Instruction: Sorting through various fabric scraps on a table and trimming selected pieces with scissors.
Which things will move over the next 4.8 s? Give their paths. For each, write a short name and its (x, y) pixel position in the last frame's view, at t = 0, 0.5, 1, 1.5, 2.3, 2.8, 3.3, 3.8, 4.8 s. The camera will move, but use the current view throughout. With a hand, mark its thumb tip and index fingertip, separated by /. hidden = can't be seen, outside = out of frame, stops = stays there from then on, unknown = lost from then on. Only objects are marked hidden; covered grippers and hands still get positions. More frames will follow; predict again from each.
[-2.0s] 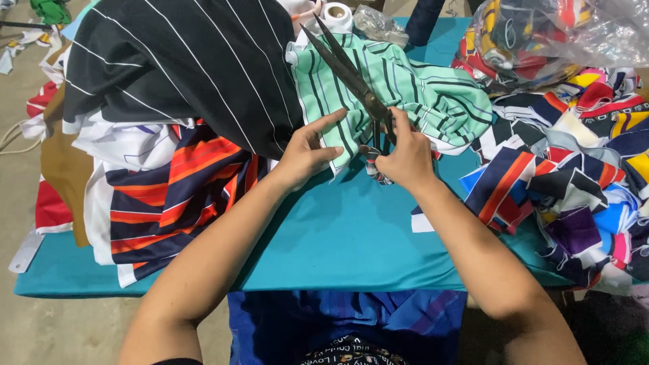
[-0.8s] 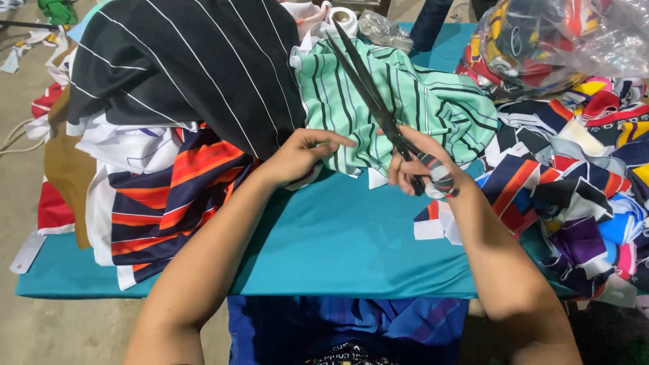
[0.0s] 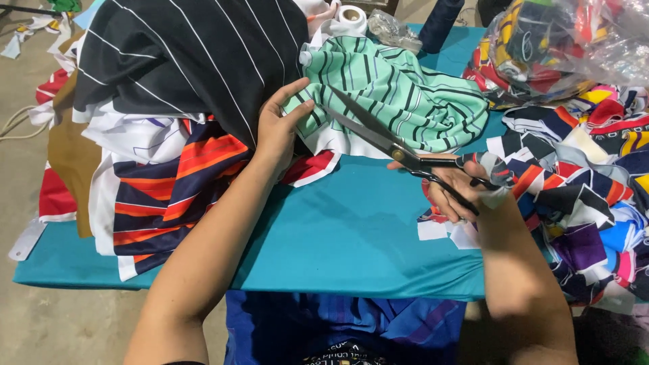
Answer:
large black tailor's scissors with cloth-wrapped handle: (400, 153) (379, 159) (352, 161) (353, 162) (345, 157) (344, 155) (345, 152) (342, 154) (403, 100)
left hand: (315, 103)/(305, 77) (323, 115)/(307, 74) (322, 118)/(302, 73) (330, 129)/(309, 78) (332, 132)/(313, 78) (332, 133)/(311, 77) (332, 136)/(311, 76) (326, 123)/(308, 77) (322, 127)/(334, 99)
right hand: (472, 164)/(391, 161) (423, 180)/(370, 162) (385, 189)/(349, 165) (380, 196)/(352, 172) (356, 203)/(341, 186) (352, 203)/(340, 186) (351, 202)/(340, 185) (349, 206)/(342, 182) (373, 151)/(408, 104)

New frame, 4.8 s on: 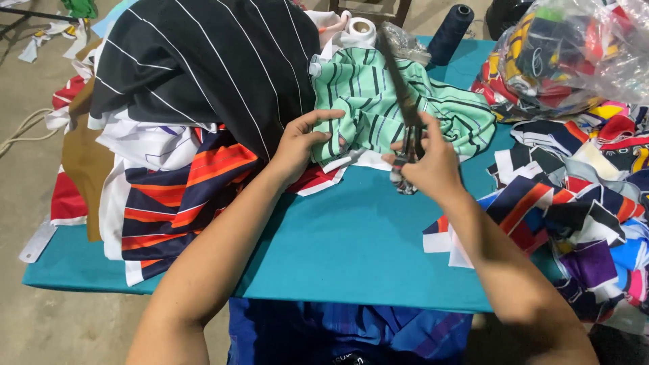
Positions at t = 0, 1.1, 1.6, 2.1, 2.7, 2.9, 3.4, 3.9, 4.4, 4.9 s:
large black tailor's scissors with cloth-wrapped handle: (409, 109) (498, 110) (444, 112) (443, 103) (430, 109) (445, 105) (405, 123) (422, 113) (453, 104) (452, 104)
mint green striped fabric: (390, 106) (395, 116) (387, 122) (391, 121) (392, 124) (392, 125) (399, 133) stops
left hand: (328, 135)/(340, 107) (354, 184)/(385, 163) (332, 172)/(351, 164) (362, 156)/(354, 149) (347, 137)/(342, 147) (350, 156)/(340, 140) (343, 134)/(336, 133) (365, 109)/(363, 100) (383, 99)/(373, 81) (381, 84)/(365, 74)
right hand: (379, 160)/(414, 114) (453, 128)/(508, 98) (417, 147)/(453, 112) (415, 147)/(453, 108) (411, 156)/(437, 117) (419, 146)/(453, 109) (394, 170)/(416, 128) (404, 154)/(429, 121) (420, 143)/(451, 116) (419, 144)/(451, 117)

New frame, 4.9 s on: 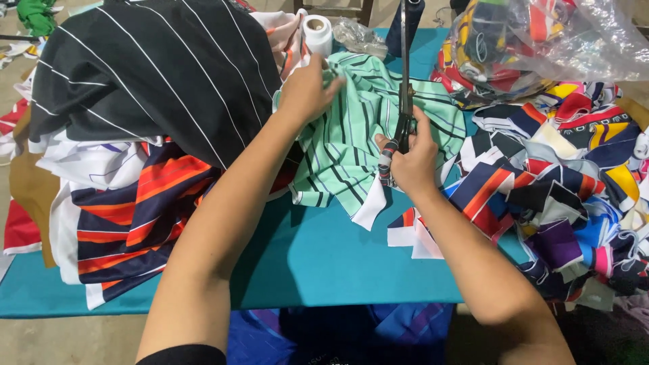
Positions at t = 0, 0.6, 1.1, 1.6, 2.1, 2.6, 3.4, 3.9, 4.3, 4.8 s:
large black tailor's scissors with cloth-wrapped handle: (407, 95) (415, 92) (368, 111) (382, 104) (387, 102) (391, 101) (387, 102) (392, 98) (396, 99) (396, 102)
left hand: (339, 80)/(323, 71) (319, 89)/(298, 85) (318, 108)/(307, 98) (320, 129)/(327, 108) (342, 162)/(348, 146) (328, 149)/(313, 171) (316, 160)/(323, 160) (327, 153)/(339, 126) (326, 135)/(324, 104) (317, 150)/(347, 136)
right hand: (378, 138)/(408, 108) (382, 135)/(419, 101) (353, 156)/(376, 116) (364, 149)/(391, 111) (369, 146)/(395, 111) (371, 144)/(399, 112) (371, 147)/(398, 113) (376, 145)/(405, 111) (368, 146)/(397, 113) (371, 149)/(401, 109)

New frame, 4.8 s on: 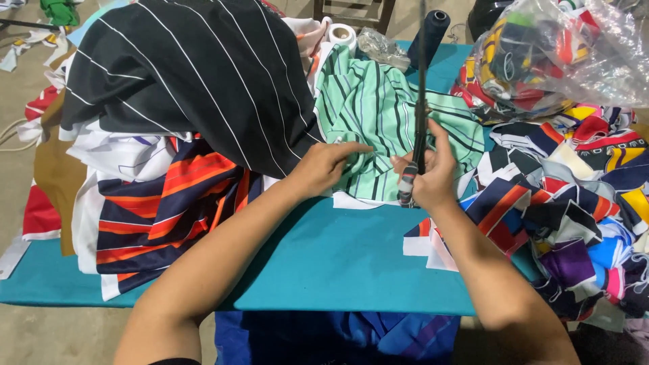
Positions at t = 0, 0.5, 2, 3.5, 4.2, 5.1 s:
large black tailor's scissors with cloth-wrapped handle: (422, 114) (385, 128) (390, 158) (353, 165) (348, 168) (348, 169)
mint green striped fabric: (385, 127) (392, 123) (385, 113) (384, 117) stops
left hand: (340, 155)/(371, 144) (343, 142)/(361, 147) (324, 115)/(316, 81) (332, 131)/(315, 79) (328, 128)/(315, 79) (335, 136)/(317, 77)
right hand: (393, 158)/(425, 122) (374, 174)/(393, 130) (470, 171)/(381, 167) (385, 203)/(348, 175) (358, 214)/(342, 187) (361, 214)/(338, 187)

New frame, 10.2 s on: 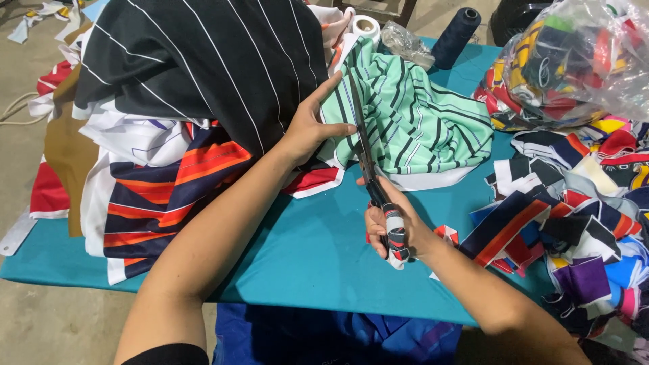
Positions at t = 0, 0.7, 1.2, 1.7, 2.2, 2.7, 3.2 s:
left hand: (354, 132)/(341, 69) (354, 134)/(341, 69) (346, 114)/(337, 66) (352, 129)/(341, 68) (351, 123)/(341, 68) (351, 127)/(341, 68) (347, 114)/(338, 66)

